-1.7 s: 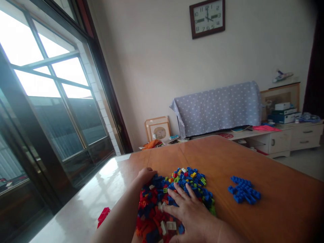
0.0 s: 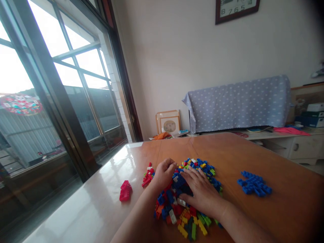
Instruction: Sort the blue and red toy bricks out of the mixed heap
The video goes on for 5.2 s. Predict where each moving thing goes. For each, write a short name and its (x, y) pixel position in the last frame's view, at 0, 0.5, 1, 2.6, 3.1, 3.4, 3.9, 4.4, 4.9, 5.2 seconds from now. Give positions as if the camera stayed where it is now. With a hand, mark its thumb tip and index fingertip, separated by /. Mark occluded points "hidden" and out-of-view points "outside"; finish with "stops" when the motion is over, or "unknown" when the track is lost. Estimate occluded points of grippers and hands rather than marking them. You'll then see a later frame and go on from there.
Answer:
blue toy brick: hidden hidden hidden (185, 175) (231, 166) (233, 173) hidden hidden hidden hidden
left hand: (176, 164)/(176, 169) (143, 153)/(147, 155) unknown
right hand: (182, 196)/(180, 173) (183, 194)/(179, 173) (184, 195)/(179, 173) (185, 180)/(181, 174) (231, 160)/(231, 160) unknown

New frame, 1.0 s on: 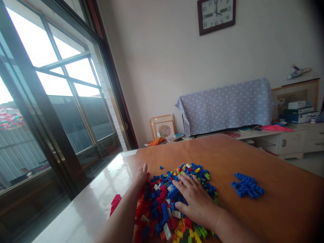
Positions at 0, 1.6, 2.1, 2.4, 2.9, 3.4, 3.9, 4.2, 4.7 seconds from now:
blue toy brick: hidden (175, 186) (222, 171) (224, 178) hidden hidden hidden hidden hidden
right hand: (178, 206)/(173, 182) (177, 190)/(173, 183) (223, 163)/(224, 164) unknown

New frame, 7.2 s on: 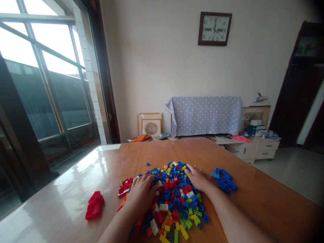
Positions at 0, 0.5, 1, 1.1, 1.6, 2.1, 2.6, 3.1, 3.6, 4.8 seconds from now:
red toy brick: hidden hidden hidden hidden hidden hidden hidden hidden (166, 187) (110, 185)
left hand: (156, 186)/(156, 178) (161, 188)/(159, 177) (161, 191)/(162, 182) (160, 190)/(160, 185) (159, 186)/(158, 183) (152, 176)/(152, 177) (144, 173)/(146, 168) (161, 182)/(165, 178) (166, 192)/(171, 185) (119, 182)/(118, 182)
right hand: (186, 170)/(186, 165) (177, 175)/(174, 172) (174, 179)/(168, 174) (175, 178)/(170, 174) (182, 173)/(180, 173) (186, 191)/(184, 187) (185, 197)/(182, 195) (180, 186)/(182, 192) (184, 196)/(179, 192) (174, 186)/(172, 184)

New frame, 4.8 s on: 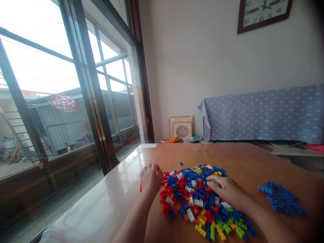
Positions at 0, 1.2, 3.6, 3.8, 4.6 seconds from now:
red toy brick: (158, 169) (152, 175) stops
left hand: (161, 170)/(160, 170) (151, 177)/(153, 170) unknown

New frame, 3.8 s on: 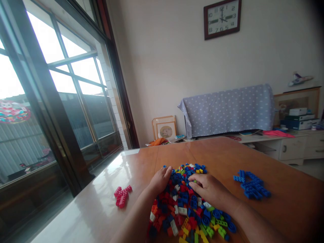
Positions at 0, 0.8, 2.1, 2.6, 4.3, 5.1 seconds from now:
heap of mixed toy bricks: (183, 201) (182, 205) (187, 199) (187, 199) (189, 197) (184, 196)
blue toy brick: hidden hidden hidden (188, 181) (226, 167) (223, 168)
left hand: (174, 167)/(176, 174) (159, 202)/(155, 181) (172, 182)/(170, 176) (170, 175)/(170, 170) (194, 222)/(188, 183) (198, 226)/(193, 186)
right hand: (192, 184)/(190, 185) (191, 185)/(188, 185) (190, 186)/(188, 188) (188, 185)/(184, 182) (226, 169)/(224, 169) (198, 177)/(194, 173)

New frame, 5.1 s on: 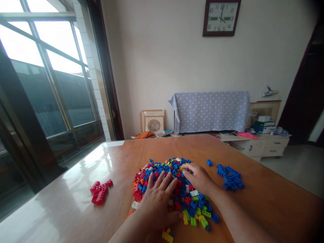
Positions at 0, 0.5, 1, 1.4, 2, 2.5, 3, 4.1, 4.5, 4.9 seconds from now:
blue toy brick: hidden hidden hidden hidden hidden hidden (167, 204) (215, 176) (217, 175) (219, 174)
left hand: (183, 219)/(180, 180) (171, 191)/(171, 175) (165, 181)/(168, 171) (165, 183)/(166, 170) (165, 178)/(169, 179) (163, 174)/(167, 177) (152, 167)/(159, 170) (161, 175)/(162, 172) stops
right hand: (185, 171)/(181, 168) (180, 181)/(175, 173) (183, 171)/(178, 167) (184, 168)/(179, 165) (181, 172)/(177, 170) (174, 189)/(171, 189) (166, 214)/(165, 206) (212, 165)/(209, 164) unknown

